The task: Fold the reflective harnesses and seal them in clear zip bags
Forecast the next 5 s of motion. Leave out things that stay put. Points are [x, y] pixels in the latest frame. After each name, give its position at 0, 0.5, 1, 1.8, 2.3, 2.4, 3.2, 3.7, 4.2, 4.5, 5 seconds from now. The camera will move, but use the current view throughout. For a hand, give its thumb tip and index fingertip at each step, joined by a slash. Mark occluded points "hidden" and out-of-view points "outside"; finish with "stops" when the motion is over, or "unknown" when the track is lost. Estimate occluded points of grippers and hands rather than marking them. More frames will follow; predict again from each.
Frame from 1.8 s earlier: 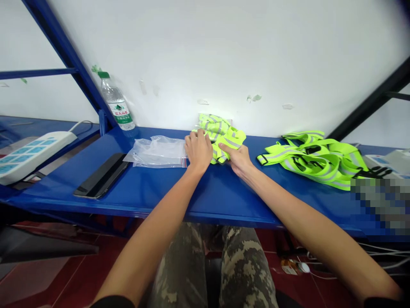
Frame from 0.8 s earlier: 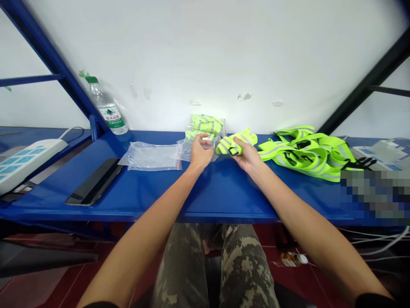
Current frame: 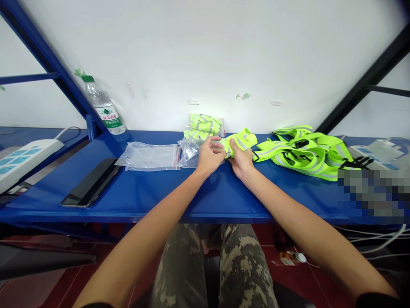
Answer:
folded neon reflective harness: [237, 143] [230, 140] [230, 140] [217, 142] [220, 146] [219, 146] [217, 144] [212, 145] stops
clear zip bag: [193, 152] [190, 154] [190, 157] [211, 148] [220, 147] [220, 147] [221, 143] [215, 145] stops
left hand: [225, 154]/[221, 141] [218, 149]/[214, 135] [221, 149]/[216, 137] [228, 142]/[219, 129] [231, 152]/[222, 135] [227, 150]/[219, 136] [222, 146]/[217, 140] [216, 140]/[210, 136] [213, 135]/[209, 139] [214, 135]/[209, 138] [217, 143]/[209, 133]
right hand: [230, 139]/[235, 138] [222, 142]/[225, 136] [223, 142]/[229, 138] [226, 157]/[220, 147] [230, 146]/[232, 139] [229, 146]/[232, 139] [233, 149]/[232, 146] [224, 156]/[225, 153] [223, 160]/[222, 150] [224, 156]/[228, 150] [225, 157]/[229, 145]

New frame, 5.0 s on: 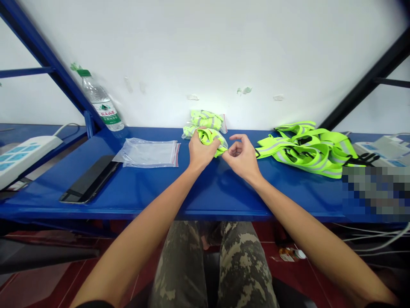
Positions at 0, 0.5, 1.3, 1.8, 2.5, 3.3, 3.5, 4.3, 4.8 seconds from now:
folded neon reflective harness: [212, 141] [215, 142] [212, 141] [219, 142] [224, 142] [210, 149] [215, 151] stops
clear zip bag: [215, 144] [219, 142] [215, 145] [220, 144] [226, 144] [217, 149] [219, 154] stops
left hand: [217, 140]/[208, 129] [220, 143]/[212, 130] [221, 143]/[213, 131] [222, 143]/[215, 136] [226, 146]/[223, 145] [239, 156]/[243, 142] [239, 156]/[234, 137] [239, 159]/[230, 142] [238, 158]/[231, 141]
right hand: [225, 153]/[229, 142] [230, 146]/[229, 146] [221, 152]/[223, 142] [229, 143]/[229, 146] [233, 139]/[231, 142] [235, 143]/[236, 148] stops

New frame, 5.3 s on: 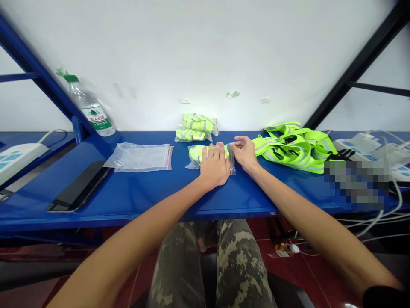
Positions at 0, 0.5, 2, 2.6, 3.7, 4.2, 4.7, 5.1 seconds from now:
left hand: [228, 158]/[222, 144] [229, 158]/[223, 143] [226, 155]/[223, 143] [226, 153]/[220, 140] [220, 151]/[220, 141] [217, 150]/[216, 140] [219, 152]/[218, 141] [220, 152]/[218, 141]
right hand: [230, 144]/[233, 139] [231, 142]/[235, 138] [227, 151]/[232, 149] [227, 154]/[230, 151] [227, 157]/[227, 151] [225, 158]/[226, 145] stops

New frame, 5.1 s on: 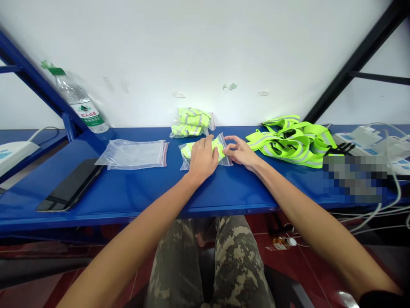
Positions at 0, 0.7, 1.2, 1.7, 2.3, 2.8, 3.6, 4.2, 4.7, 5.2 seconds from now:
folded neon reflective harness: [202, 151] [205, 149] [205, 150] [206, 151] [204, 147] [202, 145] [220, 118] [232, 122] stops
clear zip bag: [206, 152] [208, 151] [208, 152] [207, 153] [206, 149] [204, 147] [220, 119] [230, 122] stops
neon reflective harness with black buckles: [285, 146] [285, 146] [285, 146] [285, 146] [285, 146] [285, 146] [285, 146] [284, 145] [245, 143] [213, 140]
left hand: [216, 148]/[214, 137] [218, 149]/[216, 139] [219, 150]/[217, 140] [219, 149]/[216, 137] [217, 146]/[215, 135] [214, 145]/[206, 134] [213, 135]/[215, 127] [247, 153]/[249, 134] [222, 150]/[224, 137] [195, 119]/[203, 117]
right hand: [222, 153]/[223, 140] [223, 149]/[226, 137] [225, 150]/[226, 138] [224, 151]/[224, 141] [225, 152]/[227, 138] [226, 148]/[226, 138] [241, 129]/[236, 122] [251, 136]/[251, 134] [231, 152]/[225, 149] [223, 159]/[224, 148]

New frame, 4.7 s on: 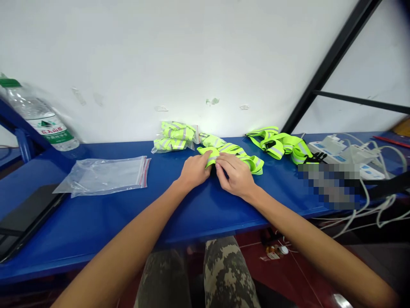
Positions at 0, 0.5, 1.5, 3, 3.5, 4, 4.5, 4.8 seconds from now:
neon reflective harness with black buckles: [231, 157] [199, 156] [212, 148] [212, 146] [215, 152] [214, 157] [212, 138] [214, 144]
left hand: [208, 165]/[211, 152] [178, 135]/[187, 132] [181, 135]/[178, 128] [165, 131]/[173, 137] [171, 129]/[170, 136] [178, 143]/[178, 141] [204, 140]/[196, 127] [216, 166]/[219, 156]
right hand: [217, 169]/[211, 165] [210, 176]/[211, 163] [247, 122]/[253, 130] [243, 109]/[244, 113] [241, 117]/[248, 120] [213, 175]/[206, 164] [201, 112]/[201, 114] [202, 80]/[200, 76]

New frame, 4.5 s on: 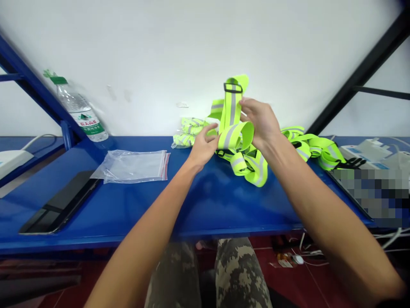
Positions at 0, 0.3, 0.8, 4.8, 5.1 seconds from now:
neon reflective harness with black buckles: [236, 134] [238, 141] [233, 147] [228, 157] [227, 156]
left hand: [227, 136]/[218, 123] [240, 163]/[241, 154] [219, 143]/[221, 137] [222, 134]/[209, 126] [213, 127]/[201, 126]
right hand: [227, 107]/[225, 110] [235, 73]/[231, 69] [221, 129]/[227, 135] [255, 131]/[253, 129] [257, 147]/[259, 137]

